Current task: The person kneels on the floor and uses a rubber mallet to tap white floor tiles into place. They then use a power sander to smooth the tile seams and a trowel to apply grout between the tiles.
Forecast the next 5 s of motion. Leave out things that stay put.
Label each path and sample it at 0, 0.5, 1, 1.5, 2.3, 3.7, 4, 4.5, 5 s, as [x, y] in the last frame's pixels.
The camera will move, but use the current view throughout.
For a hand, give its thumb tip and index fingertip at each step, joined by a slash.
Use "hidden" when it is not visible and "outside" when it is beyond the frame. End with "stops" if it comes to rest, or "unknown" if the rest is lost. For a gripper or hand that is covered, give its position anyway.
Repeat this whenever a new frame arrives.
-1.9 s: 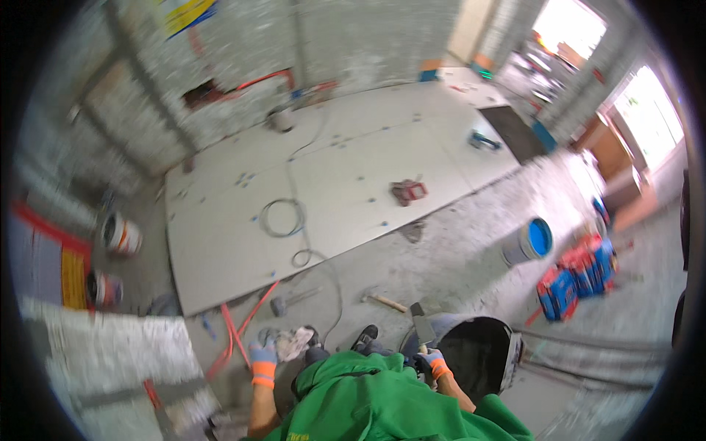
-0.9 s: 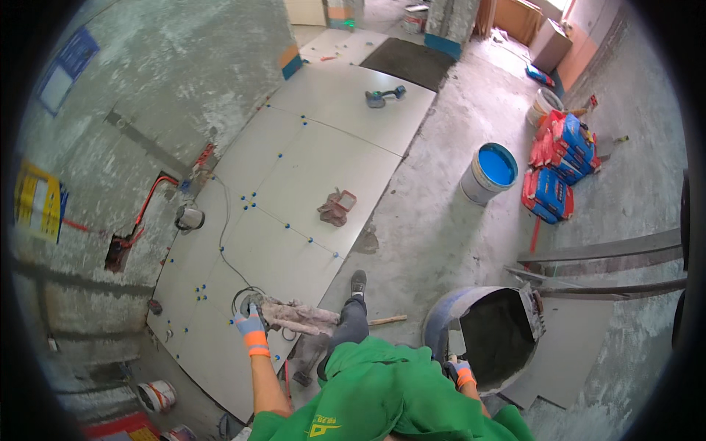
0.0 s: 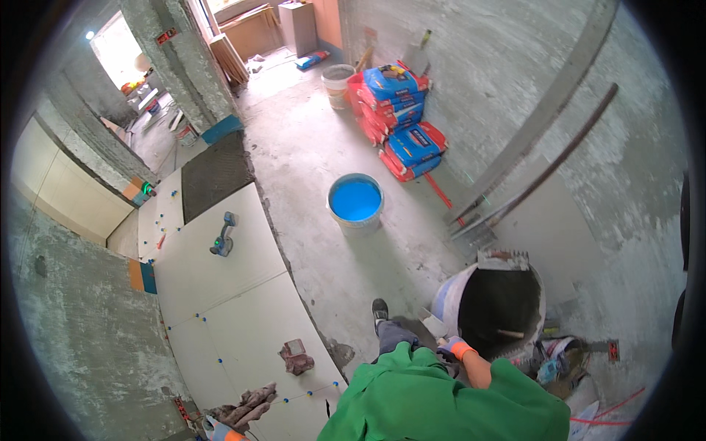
dirty pinkish-beige rag: [245, 408] [267, 340] [238, 293] [207, 292] [218, 291] [243, 300] [234, 315] stops
wooden-handled trowel: [438, 333] [431, 269] [420, 261] [364, 209] [298, 226] [253, 263] [239, 290] [224, 303] [223, 303]
left hand: [202, 411]/[204, 410] [209, 352]/[210, 348] [211, 289]/[213, 289] [190, 305]/[189, 303] [197, 310]/[195, 312] [233, 304]/[232, 309] [225, 325]/[221, 333] [230, 314]/[223, 318] [228, 314]/[223, 319]
right hand: [435, 347]/[441, 352] [426, 283]/[431, 289] [416, 278]/[421, 279] [372, 213]/[377, 212] [301, 223]/[302, 221] [251, 257]/[255, 259] [237, 283]/[239, 283] [222, 297]/[225, 298] [221, 298]/[225, 297]

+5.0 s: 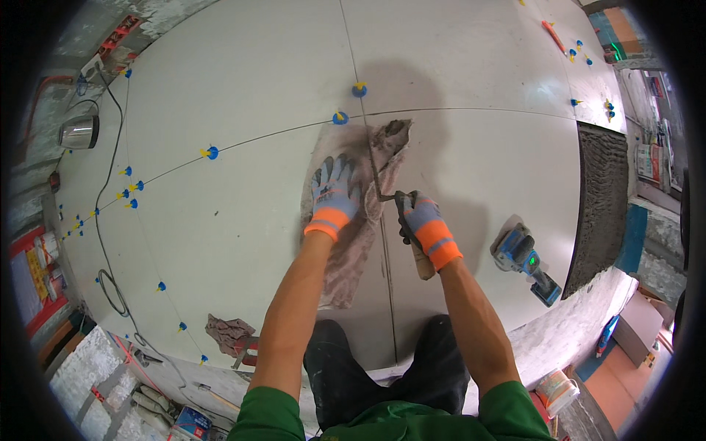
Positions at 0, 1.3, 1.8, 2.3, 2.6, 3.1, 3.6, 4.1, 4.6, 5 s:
dirty pinkish-beige rag: [355, 220] [366, 218] [364, 226] [337, 229] [335, 248] [336, 288] [357, 309] [370, 319] [372, 324] [372, 318]
wooden-handled trowel: [388, 197] [406, 193] [413, 199] [411, 216] [416, 248] [422, 311] [420, 366] [417, 383] [412, 390] [410, 390]
left hand: [356, 185]/[346, 161] [393, 166]/[382, 130] [398, 164]/[396, 150] [399, 190]/[395, 176] [403, 221]/[401, 203] [410, 283]/[410, 273] [409, 336]/[408, 326] [411, 355]/[410, 346] [392, 355]/[396, 343] [386, 358]/[389, 348]
right hand: [402, 198]/[402, 205] [395, 184]/[400, 182] [402, 182]/[403, 197] [402, 203]/[407, 219] [405, 233]/[412, 250] [408, 297]/[416, 311] [408, 352]/[412, 364] [408, 380]/[410, 386] [408, 388]/[411, 398] [405, 390]/[410, 398]

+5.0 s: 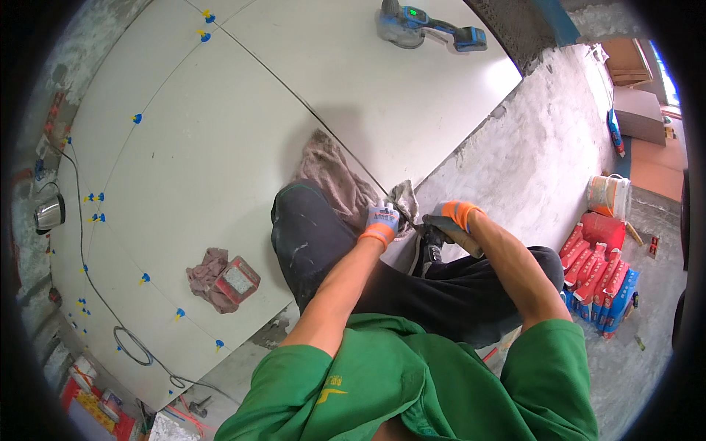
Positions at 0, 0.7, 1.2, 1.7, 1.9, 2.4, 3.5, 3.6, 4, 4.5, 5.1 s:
dirty pinkish-beige rag: [344, 185] [372, 198] [428, 152] [506, 201] [506, 215] [533, 209] [158, 190] [168, 188] stops
wooden-handled trowel: [432, 224] [485, 226] [559, 229] [519, 257] [501, 271] [496, 282] hidden hidden [436, 289] stops
blue cordless tile vibrator (sander): [424, 25] [424, 25] [424, 25] [424, 25] [424, 25] [424, 25] [424, 25] [424, 25] [424, 25] [424, 25] [381, 13]
left hand: [394, 225]/[391, 215] [414, 226]/[413, 217] [395, 171]/[403, 140] [529, 201]/[525, 189] [517, 206]/[517, 202] [544, 187]/[553, 185] [209, 177]/[191, 161] [222, 172]/[205, 152] [316, 105]/[288, 88] [256, 43]/[233, 39] [262, 49]/[246, 43]
right hand: [428, 228]/[443, 237] [486, 218]/[493, 234] [568, 219]/[554, 229] [527, 258]/[515, 260] [508, 273]/[494, 277] [505, 285]/[491, 286] [442, 330]/[436, 333] [443, 331]/[437, 334] [465, 308]/[461, 313] [485, 77]/[484, 57] [394, 25]/[394, 20]

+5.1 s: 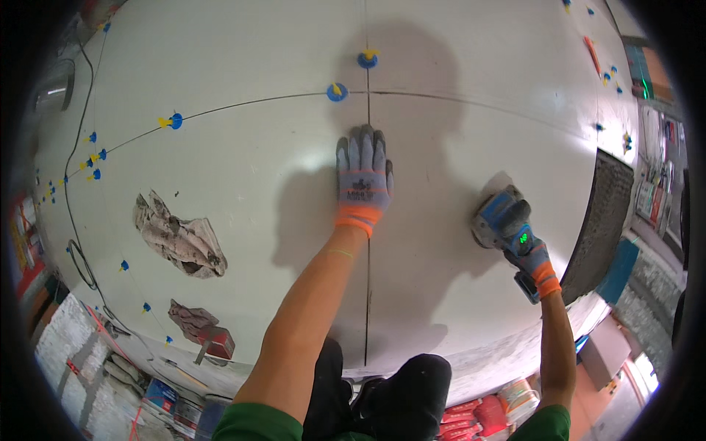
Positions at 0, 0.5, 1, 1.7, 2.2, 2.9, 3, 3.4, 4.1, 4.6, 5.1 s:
blue cordless tile vibrator (sander): [514, 234] [502, 211] [505, 201] [404, 234] [439, 275] [440, 285] [440, 285] [439, 283] [432, 271] [425, 258] [416, 242]
left hand: [387, 166]/[377, 134] [389, 174]/[379, 146] [394, 172]/[377, 144] [403, 315]/[392, 305] [432, 294]/[425, 297] [433, 300]/[425, 302] [433, 300]/[425, 302] [431, 297]/[420, 302] [418, 286]/[405, 291] [412, 278]/[399, 281] [401, 266]/[386, 270]
right hand: [508, 255]/[515, 241] [503, 233]/[505, 212] [506, 220]/[507, 203] [426, 217]/[412, 206] [446, 252]/[429, 246] [459, 279]/[442, 244] [458, 282]/[442, 246] [456, 280]/[443, 244] [449, 265]/[435, 233] [443, 253]/[430, 223] [433, 225]/[419, 198]

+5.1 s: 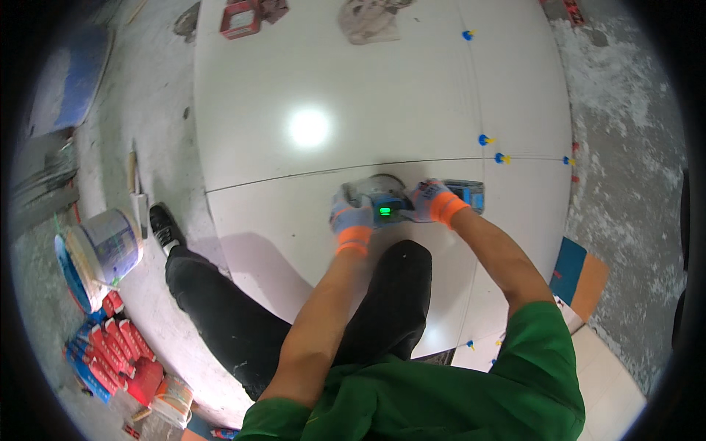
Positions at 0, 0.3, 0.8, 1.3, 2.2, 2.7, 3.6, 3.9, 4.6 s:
blue cordless tile vibrator (sander): [397, 202] [405, 198] [344, 228] [339, 236] [350, 235] [356, 233] [362, 231] [364, 231] [368, 229]
left hand: [361, 197]/[343, 187] [374, 191]/[355, 179] [307, 230]/[294, 227] [308, 241]/[296, 239] [324, 241]/[308, 233] [329, 237]/[313, 229] [334, 238]/[317, 231] [335, 237]/[319, 228] [339, 233]/[323, 228]
right hand: [403, 214]/[412, 201] [418, 207]/[426, 200] [351, 239]/[365, 220] [351, 251]/[360, 229] [360, 253]/[372, 232] [368, 250]/[374, 227] [371, 249]/[380, 227] [376, 249]/[383, 227] [377, 247]/[386, 226]

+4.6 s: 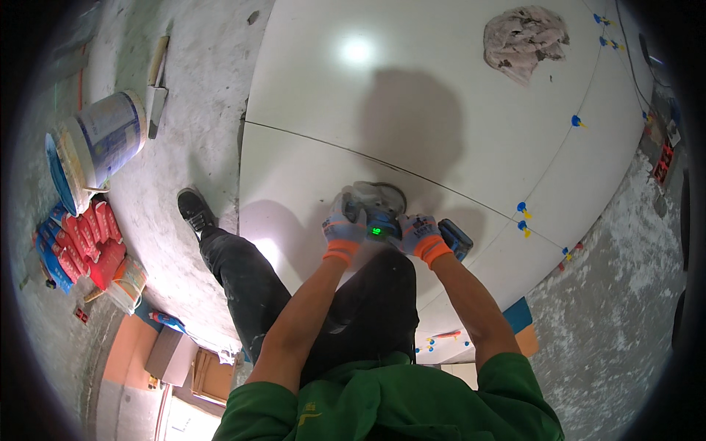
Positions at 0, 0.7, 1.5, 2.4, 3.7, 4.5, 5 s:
blue cordless tile vibrator (sander): [388, 220] [391, 224] [405, 228] [414, 231] stops
left hand: [362, 212]/[347, 197] [364, 210]/[350, 197] [378, 213]/[365, 200] [392, 213]/[381, 196] [409, 210]/[399, 189] [411, 209]/[403, 190] [411, 211]/[406, 189]
right hand: [388, 241]/[403, 222] [389, 242]/[407, 224] [401, 247]/[417, 230] [411, 248]/[424, 234] [409, 247]/[422, 233] [407, 246]/[420, 235] [409, 248]/[421, 239]

